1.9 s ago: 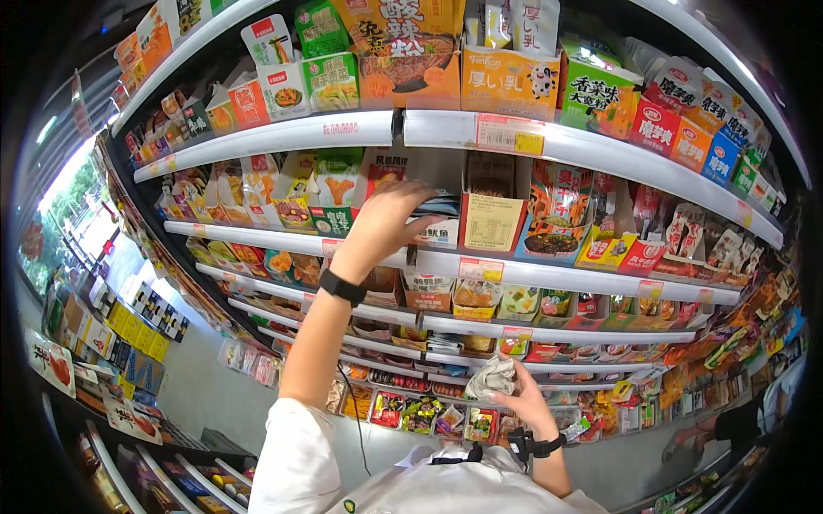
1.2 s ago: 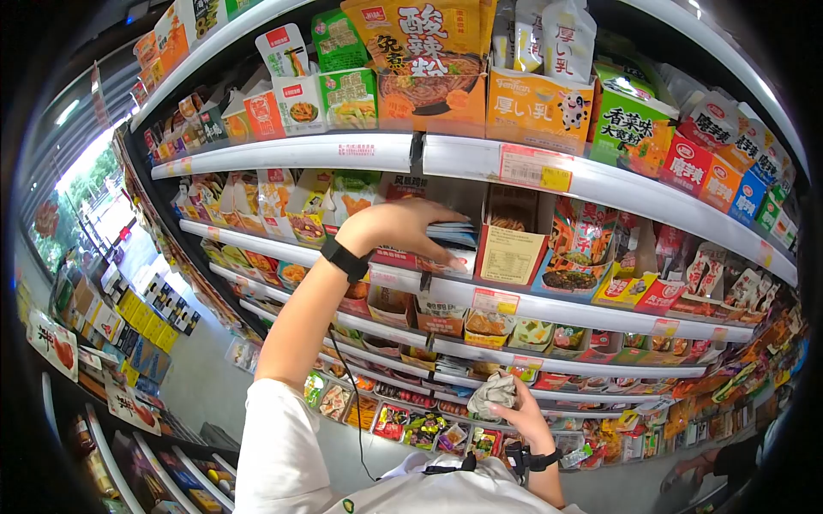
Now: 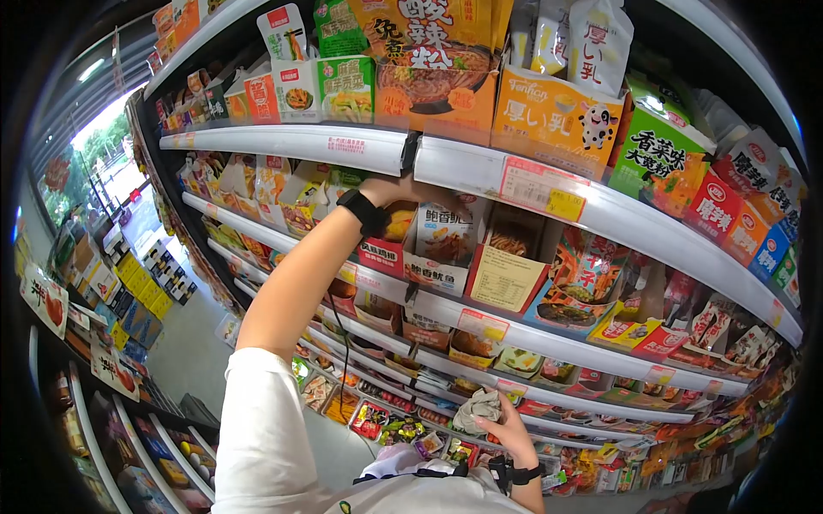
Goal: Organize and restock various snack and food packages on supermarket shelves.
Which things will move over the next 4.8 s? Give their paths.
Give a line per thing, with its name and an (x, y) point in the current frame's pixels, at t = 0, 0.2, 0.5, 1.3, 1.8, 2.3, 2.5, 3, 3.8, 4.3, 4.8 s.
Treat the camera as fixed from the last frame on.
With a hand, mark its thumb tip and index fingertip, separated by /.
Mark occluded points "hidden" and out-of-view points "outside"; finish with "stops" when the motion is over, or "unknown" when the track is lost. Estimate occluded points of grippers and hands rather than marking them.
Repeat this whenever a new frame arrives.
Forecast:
crumpled grey cloth: (477, 411) (469, 412) (469, 410) (427, 417) (416, 415) (410, 416) (410, 417) (410, 418) (416, 415) (439, 386) (469, 395)
stack of blue and white squid snack packets: (444, 234) (445, 231) (443, 235) (434, 237) (426, 238) (427, 243) (432, 237) (442, 238) (416, 222) (345, 262) (401, 341)
right hand: (475, 418)/(487, 386) (469, 418)/(479, 388) (464, 417)/(476, 388) (422, 420)/(442, 393) (412, 420)/(430, 391) (406, 422)/(424, 393) (406, 421)/(424, 392) (405, 424)/(423, 396) (411, 419)/(429, 393) (439, 404)/(475, 364) (502, 378)/(516, 348)

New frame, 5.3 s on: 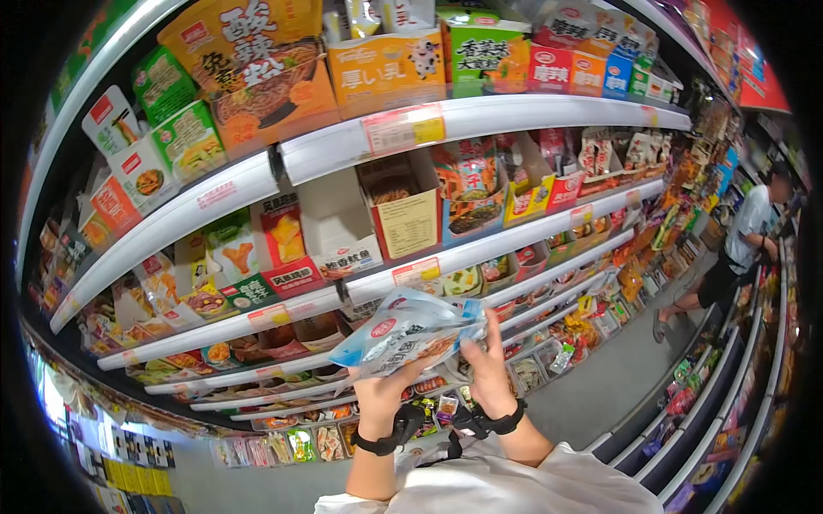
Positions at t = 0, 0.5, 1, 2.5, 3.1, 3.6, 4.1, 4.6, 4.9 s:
crumpled grey cloth: (485, 354) (519, 379) (553, 404) (567, 399) (460, 367) (454, 410) (487, 392) (494, 387) (494, 390)
stack of blue and white squid snack packets: (409, 334) (419, 357) (440, 375) (512, 353) (432, 394) (430, 412) (455, 385) (462, 373) (460, 368)
left hand: (428, 359)/(412, 334) (407, 375)/(400, 345) (414, 368)/(435, 351) (500, 365)/(508, 344) (413, 381)/(440, 364) (430, 405)/(443, 383) (467, 392)/(466, 365) (435, 353)/(463, 342) (429, 342)/(454, 336)
right hand: (457, 341)/(479, 302) (449, 391)/(465, 360) (549, 407)/(568, 382) (588, 395)/(576, 375) (451, 401)/(459, 364) (427, 458)/(461, 395) (471, 429)/(496, 379) (481, 421)/(493, 384) (475, 436)/(490, 378)

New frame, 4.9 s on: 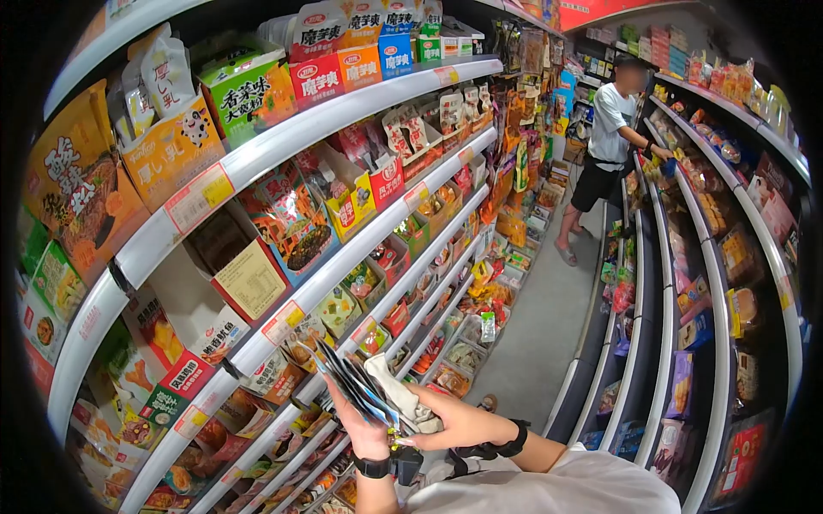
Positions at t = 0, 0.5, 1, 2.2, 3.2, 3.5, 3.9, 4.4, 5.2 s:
crumpled grey cloth: (400, 392) (415, 377) (431, 364) (451, 413) (453, 365) (459, 332) (472, 269) (436, 271) (318, 428)
stack of blue and white squid snack packets: (361, 388) (364, 371) (366, 377) (381, 440) (363, 371) (376, 339) (395, 291) (344, 334) (280, 405)
single blue and white squid snack packet: hidden hidden (414, 379) (407, 395) (436, 307) (436, 277) (445, 235) (398, 302) (314, 404)
left hand: (326, 378)/(345, 362) (353, 364)/(344, 341) (364, 368)/(335, 347) (376, 431)/(330, 399) (357, 384)/(338, 371) (377, 350)/(359, 341) (407, 298)/(389, 292) (345, 341)/(363, 332) (308, 421)/(312, 407)
right hand: (410, 441)/(391, 383) (430, 423)/(400, 366) (445, 400)/(422, 370) (445, 418)/(437, 387) (462, 331)/(436, 320) (468, 301)/(445, 293) (470, 254)/(460, 246) (440, 316)/(428, 290) (333, 431)/(299, 422)

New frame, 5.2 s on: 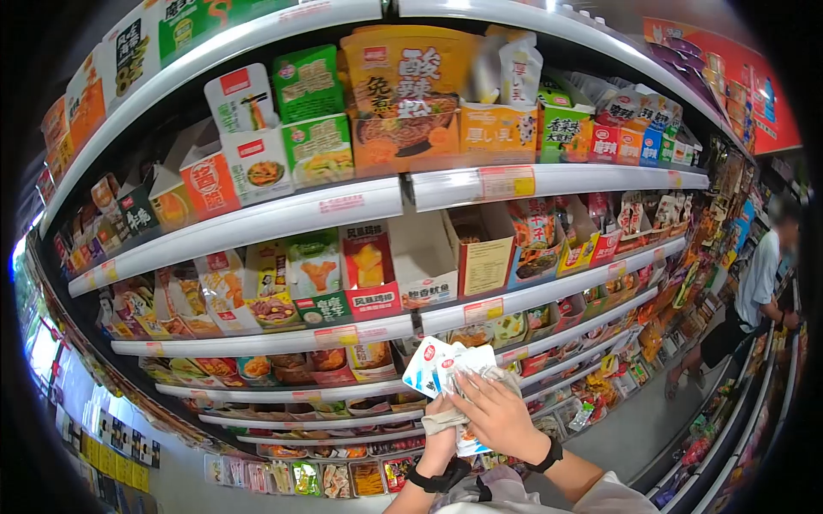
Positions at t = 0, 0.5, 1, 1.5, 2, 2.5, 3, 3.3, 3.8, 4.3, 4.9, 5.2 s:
crumpled grey cloth: (465, 405) (498, 345) (475, 369) (470, 372) (455, 256) (453, 258) (443, 243) (434, 238) (483, 322) (420, 391) (416, 316) (450, 256)
stack of blue and white squid snack packets: (437, 371) (391, 371) (397, 343) (382, 354) (379, 378) (386, 384) (387, 385) (387, 384) (384, 381) (368, 389) (385, 391) (384, 386)
single blue and white squid snack packet: (472, 385) (435, 394) (452, 349) (436, 352) (436, 237) (429, 235) (419, 235) (417, 241) (378, 320) (379, 352) (414, 344) (414, 249)
left hand: (453, 396)/(462, 387) (401, 388)/(423, 383) (439, 370)/(438, 364) (410, 370)/(418, 370) (361, 380)/(387, 370) (366, 387)/(390, 377) (367, 387)/(392, 379) (364, 387)/(390, 379) (385, 391)/(382, 369) (379, 386)/(372, 370) (401, 388)/(397, 378) (393, 382)/(393, 371)
right hand: (473, 414)/(456, 391) (500, 366)/(498, 338) (481, 372)/(484, 337) (482, 369)/(479, 359) (473, 264)/(467, 244) (468, 266)/(462, 253) (459, 236)/(451, 219) (441, 229)/(437, 215) (429, 352)/(426, 340) (440, 388)/(415, 366) (443, 312)/(413, 300) (474, 257)/(459, 238)

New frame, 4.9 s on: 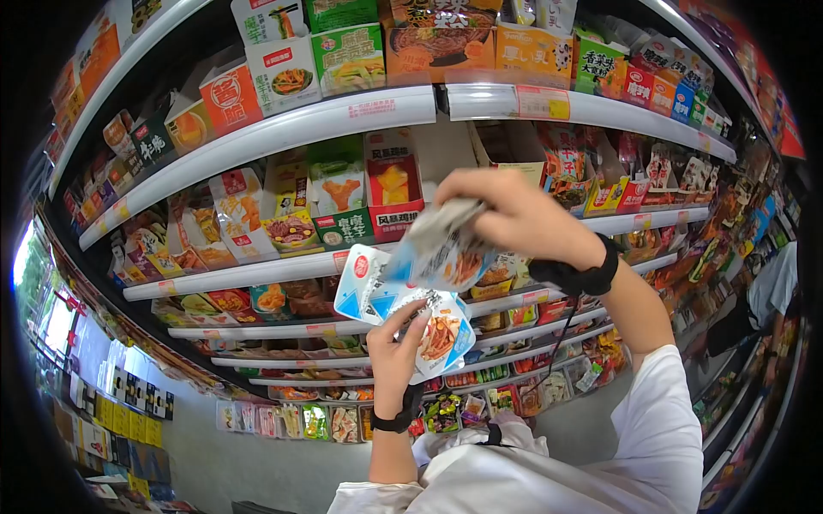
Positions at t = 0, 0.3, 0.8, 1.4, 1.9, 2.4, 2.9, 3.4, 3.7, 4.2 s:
crumpled grey cloth: (447, 224) (484, 166) (472, 148) hidden hidden hidden hidden hidden hidden hidden
single blue and white squid snack packet: (444, 254) (447, 157) (444, 167) (447, 161) (439, 164) (441, 154) (444, 162) (441, 162) (438, 168) hidden
left hand: (422, 313)/(418, 304) (414, 306)/(415, 296) (413, 308)/(415, 300) (407, 312)/(410, 303) (406, 313)/(408, 303) (408, 315)/(411, 304) (403, 317)/(406, 308) (399, 316)/(403, 308) (399, 318)/(404, 310) (409, 324)/(414, 316)
right hand: (476, 220)/(445, 205) (509, 171)/(494, 147) (488, 149)/(479, 129) (473, 108)/(470, 95) (455, 126)/(450, 110) (466, 116)/(463, 102) (466, 126)/(461, 109) (458, 141)/(444, 123) (442, 143)/(439, 134) (412, 118)/(414, 99)

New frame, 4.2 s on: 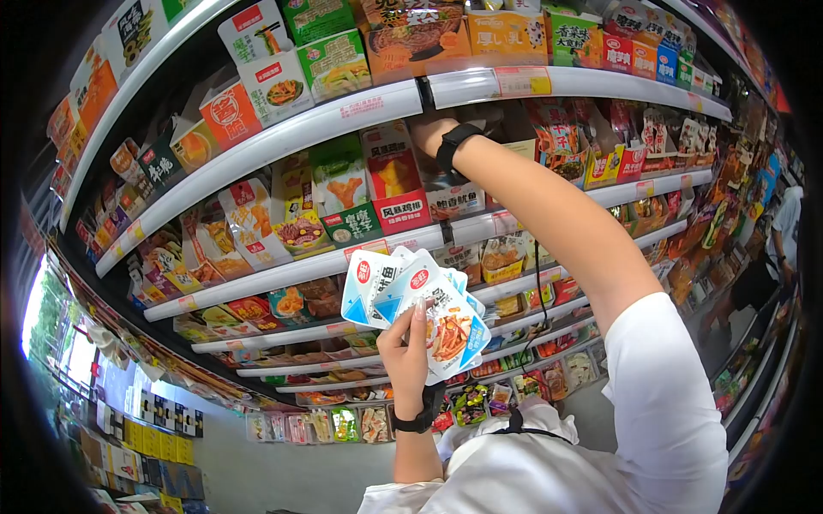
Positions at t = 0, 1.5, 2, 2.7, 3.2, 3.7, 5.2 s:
stack of blue and white squid snack packets: (417, 310) (431, 302) (437, 300) (429, 297) (427, 297) (426, 303) (408, 291)
left hand: (420, 307)/(425, 300) (443, 301)/(446, 294) (447, 298)/(450, 291) (440, 294)/(443, 288) (436, 295)/(439, 290) (434, 299)/(438, 293) (422, 298)/(412, 284)
right hand: (403, 114)/(402, 96) (423, 114)/(420, 99) (414, 107)/(412, 95) (415, 105)/(411, 96) (407, 112)/(407, 91) (412, 108)/(410, 92) (461, 128)/(475, 118)

